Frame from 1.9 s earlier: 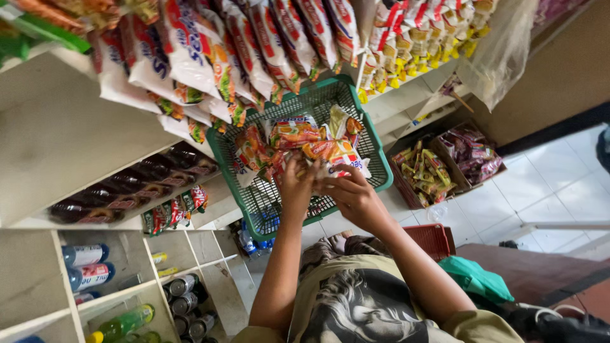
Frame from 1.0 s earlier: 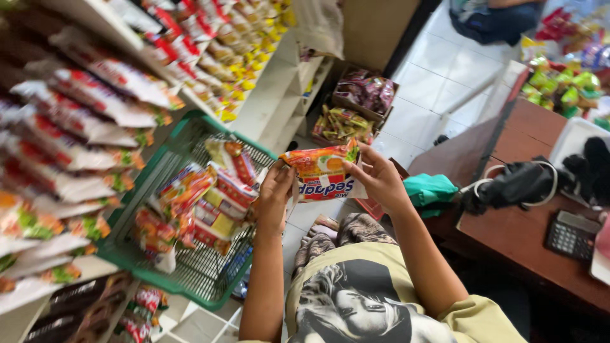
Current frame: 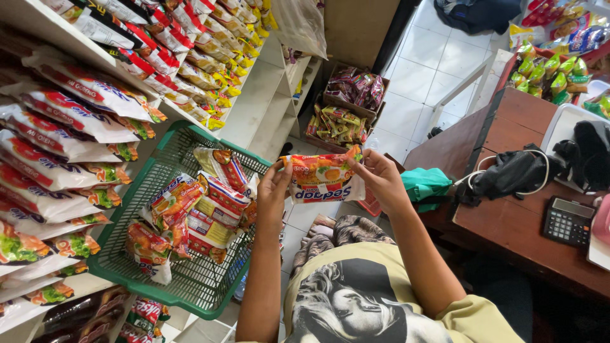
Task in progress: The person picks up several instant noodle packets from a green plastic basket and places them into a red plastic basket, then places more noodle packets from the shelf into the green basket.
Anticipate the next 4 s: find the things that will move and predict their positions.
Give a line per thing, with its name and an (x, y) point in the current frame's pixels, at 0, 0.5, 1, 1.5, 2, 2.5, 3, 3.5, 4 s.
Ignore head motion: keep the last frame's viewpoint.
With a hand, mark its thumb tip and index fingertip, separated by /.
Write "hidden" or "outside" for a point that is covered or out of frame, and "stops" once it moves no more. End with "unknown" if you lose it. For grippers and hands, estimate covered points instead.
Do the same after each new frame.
Mie Sedaap noodle packet: (323, 177) (314, 178) (314, 172) (285, 172) (270, 158) (218, 203) (75, 206) outside (17, 211)
left hand: (287, 166)/(291, 160) (271, 168)/(277, 165) (265, 173)/(271, 167) (256, 175)/(255, 173) (237, 206)/(213, 190) (191, 238)/(203, 232) (111, 287)/(77, 271) (31, 275)/outside (147, 258)/(115, 253)
right hand: (352, 163)/(349, 163) (346, 164)/(343, 164) (344, 159)/(343, 161) (311, 167)/(316, 133) (291, 150)/(285, 147) (240, 192)/(237, 170) (137, 268)/(104, 215) (36, 248)/outside (147, 207)/(110, 170)

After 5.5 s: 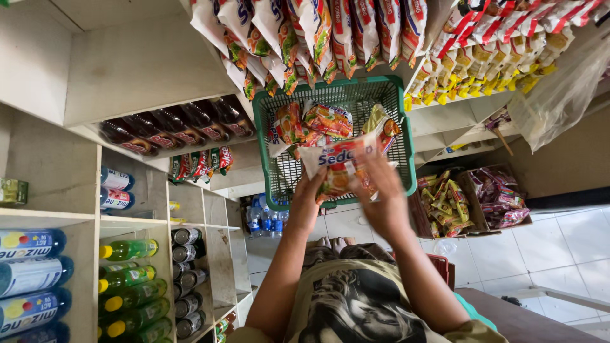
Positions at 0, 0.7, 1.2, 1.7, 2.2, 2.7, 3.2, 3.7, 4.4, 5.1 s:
Mie Sedaap noodle packet: (341, 166) (341, 170) (349, 169) (352, 173) (356, 166) (385, 91) outside outside (346, 21) (346, 21)
left hand: (320, 173)/(328, 165) (308, 169)/(321, 167) (311, 164)/(316, 159) (311, 165)/(314, 164) (321, 162)/(320, 171) (373, 151)/(371, 144) (339, 74)/(324, 40) (324, 63)/(321, 29) (328, 135)/(321, 110) (346, 172)/(347, 155)
right hand: (352, 178)/(357, 149) (376, 168)/(369, 163) (383, 169)/(381, 168) (392, 167)/(389, 169) (393, 158)/(398, 153) (359, 147)/(404, 112) (335, 48)/outside (331, 30)/outside (372, 96)/(387, 66) (398, 174)/(405, 157)

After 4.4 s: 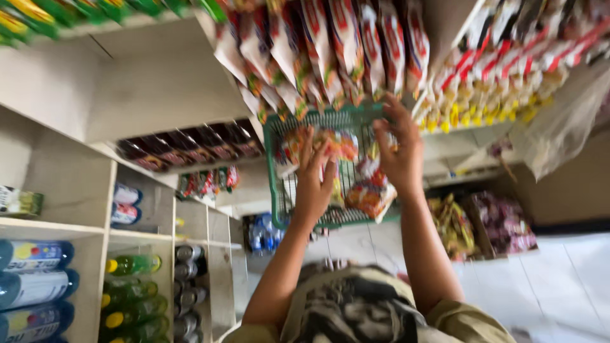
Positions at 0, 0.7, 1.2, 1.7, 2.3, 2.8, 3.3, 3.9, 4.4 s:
left hand: (334, 159)/(329, 135) (351, 194)/(352, 177) (333, 187)/(332, 171) (345, 193)/(346, 180) (345, 190)/(339, 172) (351, 191)/(344, 172) (338, 182)/(336, 180) (345, 183)/(351, 177) (338, 176)/(341, 173)
right hand: (376, 124)/(391, 97) (402, 197)/(408, 181) (385, 201)/(406, 175) (394, 198)/(407, 173) (396, 196)/(391, 192) (406, 194)/(395, 193) (410, 191)/(397, 192) (413, 189)/(402, 192) (419, 184)/(405, 189)

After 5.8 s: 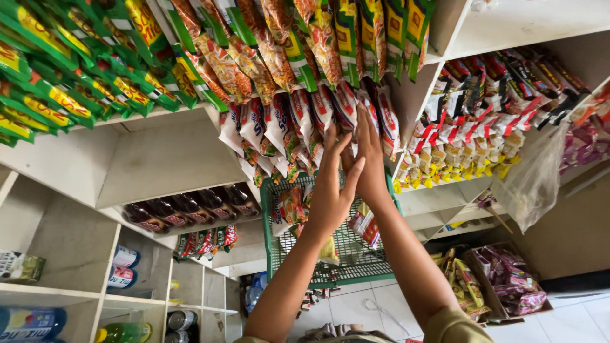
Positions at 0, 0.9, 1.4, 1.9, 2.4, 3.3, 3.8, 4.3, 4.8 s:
Mie Sedaap noodle packet: (346, 107) (371, 132) stops
Mie Sedaap noodle packet: (328, 202) (328, 202) (323, 202) (333, 227) (341, 235) (365, 238) (361, 237) (360, 243) (348, 246)
left hand: (361, 162)/(350, 134) (317, 226)/(307, 206) (321, 251)/(315, 232) (297, 246)/(298, 230) (330, 248)/(320, 225) (334, 241)/(334, 243) (335, 250)/(332, 241) (327, 253)/(326, 244) (386, 255)/(389, 233)
right hand: (348, 144)/(364, 106) (373, 202)/(380, 182) (332, 223)/(341, 196) (354, 243)/(356, 229) (388, 244)/(385, 225) (399, 243)/(393, 248) (398, 241)/(391, 247) (403, 247)/(393, 248) (391, 248)/(384, 256)

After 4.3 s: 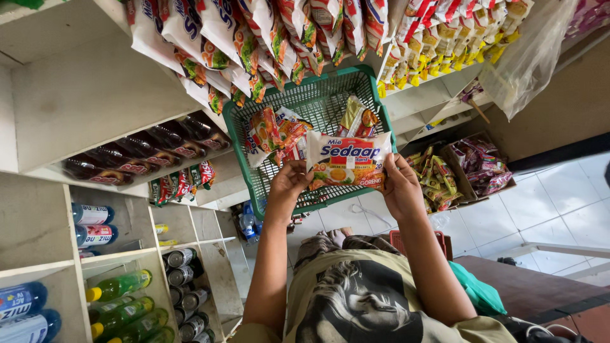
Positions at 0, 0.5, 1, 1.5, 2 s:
Mie Sedaap noodle packet: (348, 161) (335, 168) (337, 165) (354, 162) (349, 158)
left hand: (312, 176)/(308, 167) (377, 169)/(379, 145) (378, 162)/(371, 129) (309, 154)/(306, 133) (307, 152)/(305, 152)
right hand: (394, 157)/(383, 160) (379, 160)/(373, 169) (380, 157)/(374, 168) (393, 150)/(383, 157) (388, 145)/(380, 150)

